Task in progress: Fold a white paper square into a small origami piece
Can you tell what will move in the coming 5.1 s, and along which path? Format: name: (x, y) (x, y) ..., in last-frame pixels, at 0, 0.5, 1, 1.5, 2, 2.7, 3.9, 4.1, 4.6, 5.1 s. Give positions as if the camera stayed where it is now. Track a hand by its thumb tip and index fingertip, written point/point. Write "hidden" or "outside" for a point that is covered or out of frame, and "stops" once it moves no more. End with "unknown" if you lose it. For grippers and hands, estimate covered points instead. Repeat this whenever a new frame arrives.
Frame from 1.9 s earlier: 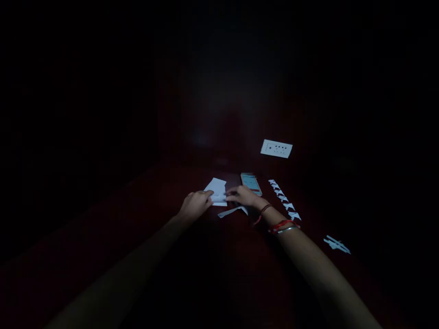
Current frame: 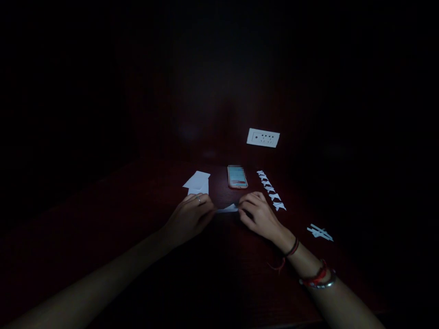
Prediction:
white paper sheet for origami: (227, 209) (227, 213) (236, 201) (228, 225) (237, 237) (236, 240) stops
left hand: (214, 212)/(215, 214) (218, 216)/(218, 218) (191, 201)/(190, 203) (211, 225)/(222, 218) (218, 245)/(232, 241) (226, 235)/(232, 227) (227, 233)/(236, 226) stops
right hand: (242, 211)/(240, 213) (238, 215)/(233, 217) (251, 205)/(247, 206) (248, 216)/(230, 216) (230, 223)/(233, 214) (235, 207)/(237, 216) (238, 213)/(238, 215) (238, 213)/(238, 215) (239, 213)/(240, 216) (238, 214)/(241, 218)

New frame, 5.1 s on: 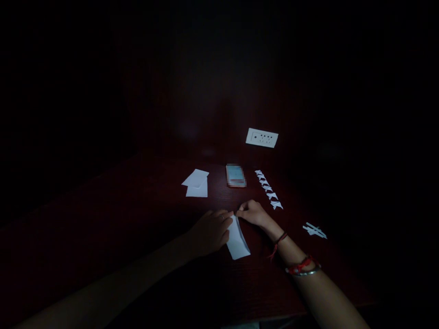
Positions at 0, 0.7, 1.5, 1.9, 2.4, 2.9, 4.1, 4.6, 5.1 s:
white paper sheet for origami: (237, 239) (236, 235) (236, 235) (236, 233) (234, 233) (234, 231) (230, 226) (229, 224) (230, 220)
left hand: (229, 232)/(236, 221) (229, 232)/(235, 218) (227, 231)/(232, 218) (227, 230)/(232, 216) (225, 229)/(231, 215) (225, 227)/(229, 213) (221, 224)/(224, 210) (219, 223)/(223, 211) (231, 231)/(236, 219)
right hand: (237, 212)/(240, 217) (236, 213)/(240, 218) (240, 214)/(243, 220) (239, 217)/(242, 222) (240, 219)/(242, 223) (238, 220)/(242, 225) (240, 221)/(245, 227) (246, 226)/(248, 231) (243, 224)/(245, 228)

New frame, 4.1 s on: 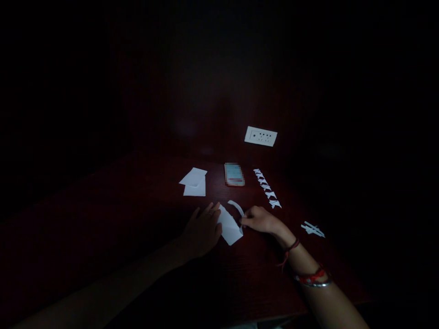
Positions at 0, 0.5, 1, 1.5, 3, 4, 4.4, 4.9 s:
white paper sheet for origami: (230, 227) (229, 224) (230, 220) (230, 217) (230, 223) (229, 218) stops
narrow white paper strip: (239, 210) (239, 212) (238, 210) (237, 211) (309, 215) (307, 219) stops
left hand: (220, 225)/(224, 210) (219, 224)/(222, 211) (232, 233)/(236, 220) (234, 247)/(243, 236) (229, 226)/(229, 209) (217, 224)/(226, 219) (216, 222)/(229, 212) (214, 226)/(233, 219)
right hand: (240, 221)/(246, 227) (246, 227)/(248, 232) (243, 225)/(246, 229) (242, 226)/(246, 228) (320, 229)/(319, 230) (244, 216)/(235, 213) (242, 222)/(232, 218) (247, 226)/(237, 222)

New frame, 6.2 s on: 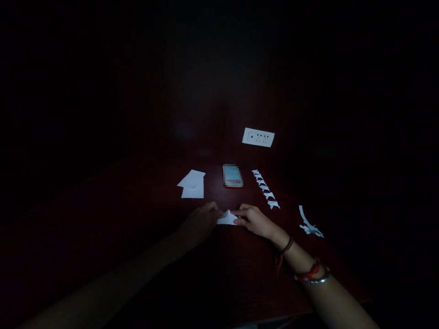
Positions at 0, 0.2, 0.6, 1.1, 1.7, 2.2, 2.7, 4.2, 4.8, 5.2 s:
white paper sheet for origami: (227, 218) (228, 219) (228, 221) (228, 222) (227, 225) (226, 230) (227, 229) (226, 224) (231, 221) (229, 220)
left hand: (217, 219)/(226, 215) (218, 225)/(230, 220) (218, 231)/(228, 220) (222, 224)/(222, 223) (224, 230)/(224, 218) (221, 229)/(221, 224) (222, 216)/(223, 219) (228, 210)/(230, 212) (225, 213)/(228, 215) (209, 206)/(211, 208)
right hand: (235, 222)/(228, 216) (235, 222)/(228, 216) (236, 223)/(227, 213) (235, 223)/(228, 211) (233, 221)/(231, 214) (232, 225)/(231, 221) (233, 215)/(230, 213) (233, 215)/(231, 214) (238, 210)/(235, 213) (240, 218)/(236, 219)

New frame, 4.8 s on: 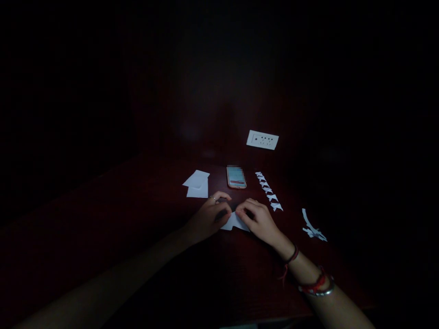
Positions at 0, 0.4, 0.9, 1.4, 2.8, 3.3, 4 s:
white paper sheet for origami: (234, 222) (232, 220) (232, 234) (233, 234) (232, 234) (231, 234) (234, 237)
left hand: (228, 214)/(231, 216) (213, 206)/(215, 208) (223, 230)/(226, 226) (225, 230)/(226, 225) (225, 225)/(227, 227) (219, 230)/(226, 230) (220, 232)/(225, 233)
right hand: (241, 211)/(238, 215) (243, 219)/(239, 220) (238, 231)/(233, 227) (237, 233)/(231, 226) (235, 230)/(230, 229) (235, 231)/(230, 230) (239, 233)/(230, 232)

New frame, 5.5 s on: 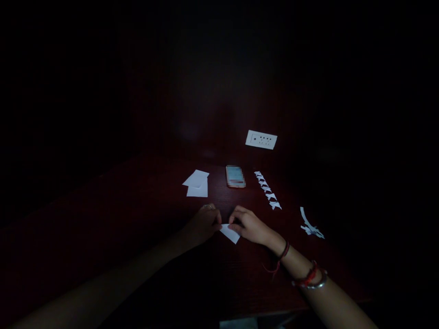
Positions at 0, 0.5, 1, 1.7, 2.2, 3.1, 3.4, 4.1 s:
white paper sheet for origami: (230, 232) (231, 235) (232, 227) (231, 226) (233, 226) (231, 218) (230, 221) (231, 233)
left hand: (221, 224)/(220, 224) (221, 224)/(220, 226) (225, 213)/(226, 215) (220, 218)/(223, 222) (219, 218)/(219, 222) (222, 216)/(221, 208) (222, 213)/(221, 217) (222, 229)/(226, 220)
right hand: (231, 226)/(231, 226) (229, 229)/(229, 227) (234, 217)/(232, 220) (242, 218)/(241, 220) (239, 220)/(238, 224) (236, 212)/(231, 205) (232, 218)/(226, 210) (235, 225)/(227, 217)

